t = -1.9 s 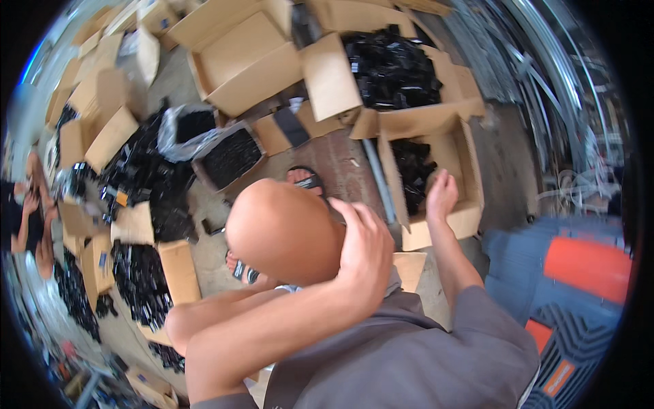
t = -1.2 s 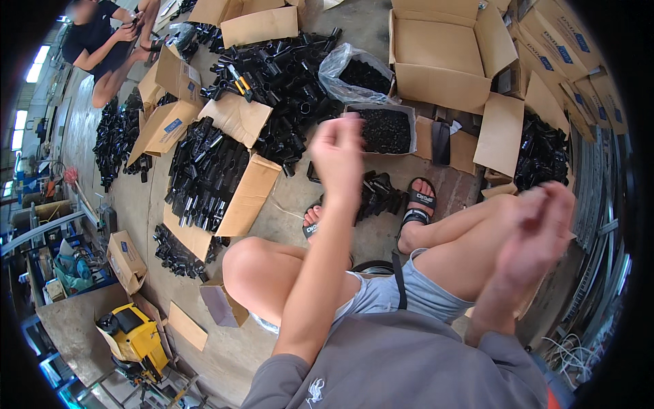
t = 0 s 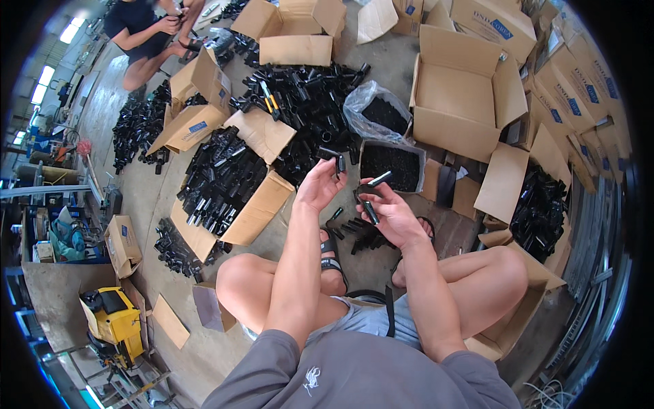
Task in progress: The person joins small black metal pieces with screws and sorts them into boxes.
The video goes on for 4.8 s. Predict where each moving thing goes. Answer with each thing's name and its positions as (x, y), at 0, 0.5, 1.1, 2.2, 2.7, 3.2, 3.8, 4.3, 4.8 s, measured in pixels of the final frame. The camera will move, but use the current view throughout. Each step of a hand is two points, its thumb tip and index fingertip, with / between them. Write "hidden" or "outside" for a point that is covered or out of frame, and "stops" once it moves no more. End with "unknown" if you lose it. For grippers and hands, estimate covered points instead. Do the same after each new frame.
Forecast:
black metal pipe joint half: (333, 160) (349, 150) (347, 163) (346, 183) (348, 185) (348, 140) (327, 138) (282, 124) (281, 118)
black metal pipe joint half: (370, 195) (380, 169) (363, 158) (354, 175) (355, 177) (367, 140) (347, 138) (293, 116) (291, 108)
left hand: (332, 162)/(335, 159) (363, 173)/(363, 149) (355, 188)/(356, 168) (336, 204)/(336, 189) (336, 208)/(334, 196) (343, 152)/(333, 124) (327, 141)/(318, 115) (276, 120)/(266, 104) (275, 109)/(269, 100)
right hand: (370, 203)/(366, 183) (390, 170)/(388, 154) (374, 177)/(373, 156) (348, 186)/(351, 169) (347, 190)/(351, 170) (383, 133)/(376, 127) (375, 128)/(363, 120) (392, 117)/(394, 117) (382, 113)/(385, 113)

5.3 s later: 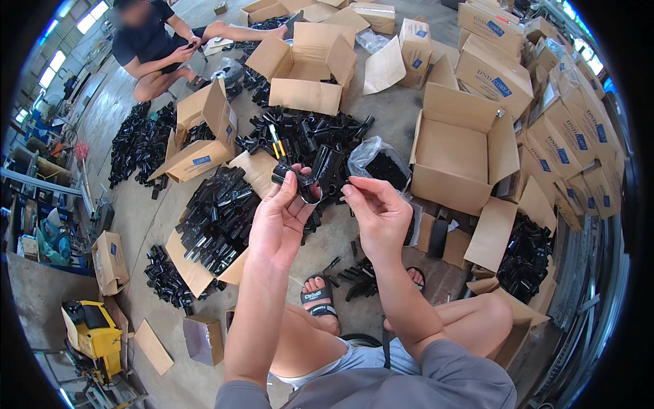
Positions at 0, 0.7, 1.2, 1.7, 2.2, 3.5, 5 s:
black metal pipe joint half: (306, 180) (347, 190) (360, 210) (347, 197) (346, 185) (341, 183) (343, 179)
black metal pipe joint half: (323, 176) (362, 187) (365, 221) (357, 211) (355, 202) (347, 199) (352, 174)
left hand: (286, 174)/(296, 167) (349, 209)/(337, 175) (349, 198)/(359, 198) (334, 186)/(340, 179) (330, 182)/(332, 174) (327, 182)/(327, 171) (335, 191)/(327, 174)
right hand: (348, 191)/(351, 181) (376, 202)/(373, 195) (367, 205)/(363, 199) (389, 213)/(394, 211) (387, 227)/(392, 224) (388, 186)/(386, 177) (359, 187)/(359, 182)

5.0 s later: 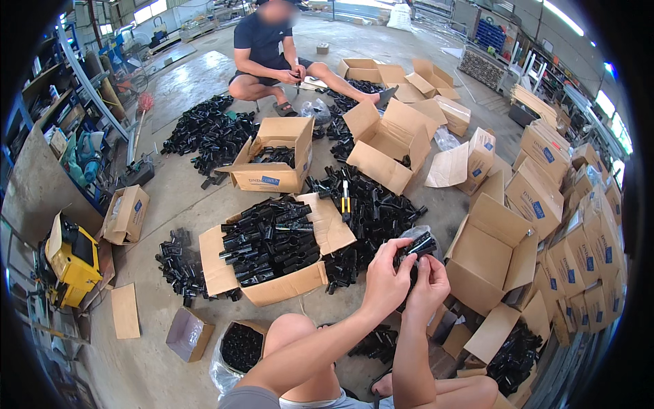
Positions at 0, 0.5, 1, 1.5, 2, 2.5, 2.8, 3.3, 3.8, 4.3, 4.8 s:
black metal pipe joint half: (416, 248) (421, 250) (428, 241) (432, 234) (433, 242) (434, 250) (427, 252) (427, 260) (416, 264) (396, 276) (397, 285)
black metal pipe joint half: (424, 246) (430, 248) (436, 239) (441, 232) (443, 241) (443, 248) (437, 251) (434, 258) (422, 262) (400, 285) (400, 294)
left hand: (410, 255)/(408, 241) (417, 256)/(415, 241) (420, 251)/(417, 236) (421, 246)/(418, 231) (426, 251)/(424, 235) (427, 256)/(425, 240) (428, 261)/(425, 246) (421, 265)/(423, 246) (415, 270)/(416, 255) (392, 286)/(395, 266) (392, 294)/(401, 275)
right hand: (425, 258)/(423, 255) (428, 259)/(425, 257) (434, 249)/(433, 248) (429, 247)/(433, 242) (435, 252)/(440, 243) (443, 260)/(437, 258) (439, 264)/(432, 262) (422, 284)/(425, 270) (413, 288)/(416, 276) (393, 299)/(401, 280) (400, 304)/(402, 290)

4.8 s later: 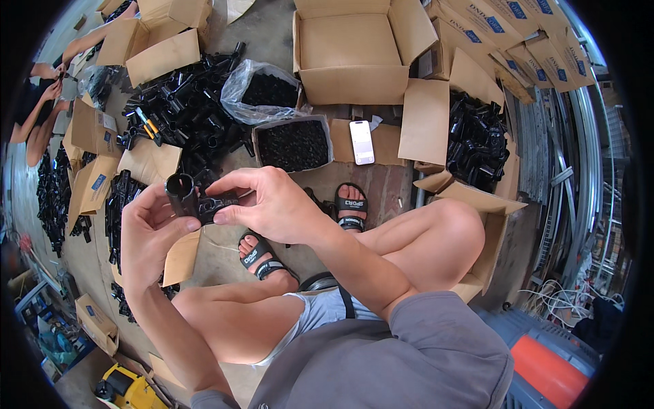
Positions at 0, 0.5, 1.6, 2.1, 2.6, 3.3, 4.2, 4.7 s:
black metal pipe joint half: (196, 201) (159, 162) (121, 170) (122, 161) (123, 164) (115, 175) (169, 152) (170, 174)
black metal pipe joint half: (211, 207) (175, 161) (132, 167) (135, 155) (131, 150) (121, 157) (174, 143) (186, 185)
left hand: (195, 221)/(188, 186) (160, 167)/(151, 153) (125, 174)/(119, 163) (123, 167)/(119, 155) (107, 166)/(118, 159) (102, 183)/(115, 172) (152, 192)/(149, 151) (154, 172)/(163, 157)
right hand: (222, 218)/(215, 194) (303, 130)/(306, 131) (270, 102)/(280, 98) (273, 95)/(274, 92) (229, 111)/(226, 102) (144, 167)/(145, 151) (188, 154)/(182, 141) (263, 119)/(269, 114)

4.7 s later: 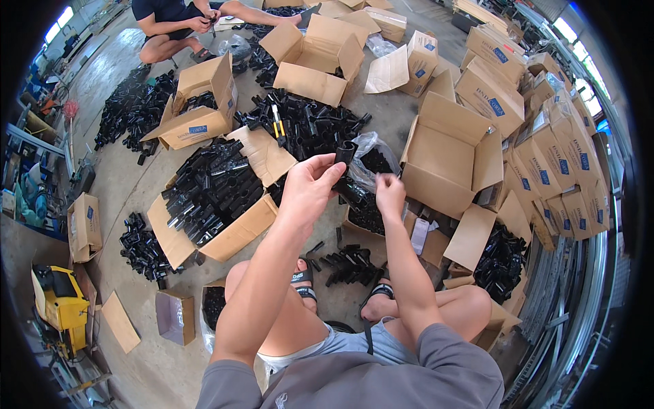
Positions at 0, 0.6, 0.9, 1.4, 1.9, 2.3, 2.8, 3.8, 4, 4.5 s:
black metal pipe joint half: (346, 174) (341, 159) (339, 158) (339, 158) (331, 153) (330, 156) (332, 145) stops
black metal pipe joint half: (353, 187) (347, 173) (346, 170) (346, 171) (336, 168) (336, 168) (338, 140) (334, 156) stops
left hand: (345, 165)/(342, 160) (337, 150)/(329, 145) (333, 148)/(326, 143) (336, 151)/(327, 143) (333, 150)/(324, 140) (335, 151)/(325, 139) (337, 152)/(327, 141) (332, 150)/(324, 137) stops
right hand: (377, 182)/(379, 181) (375, 224)/(375, 222) (377, 198)/(378, 196) (362, 155)/(361, 146) (348, 161)/(350, 151) (342, 157)/(344, 152) (346, 153)/(349, 150) (340, 159)/(347, 155) stops

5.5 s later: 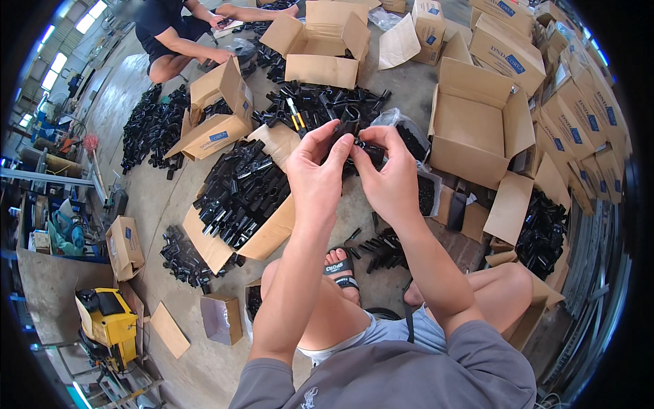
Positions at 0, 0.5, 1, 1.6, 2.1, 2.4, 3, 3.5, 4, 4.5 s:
black metal pipe joint half: (349, 131) (340, 132) (382, 140) (558, 281) hidden hidden hidden hidden hidden hidden
black metal pipe joint half: (360, 147) (344, 142) (388, 157) (561, 281) hidden hidden hidden hidden hidden hidden
black metal pipe joint half: (352, 241) (352, 241) (352, 241) (352, 241) (352, 241) (352, 241) (352, 241) (352, 241) (349, 236) (358, 202)
left hand: (349, 138)/(339, 125) (335, 140)/(329, 124) (367, 147)/(361, 130) (550, 294)/(556, 276) (464, 336)/(465, 328) (465, 347)/(471, 332) (500, 334)/(500, 326) (341, 235)/(331, 225) (339, 234)/(338, 233) (342, 196)/(338, 191)
right hand: (358, 143)/(365, 139) (358, 144)/(364, 138) (403, 172)/(419, 159) (552, 299)/(553, 289) (518, 343)/(520, 344) (498, 329)/(504, 325) (560, 284)/(550, 279) (473, 169)/(468, 164) (483, 167)/(479, 167) (471, 177)/(469, 175)

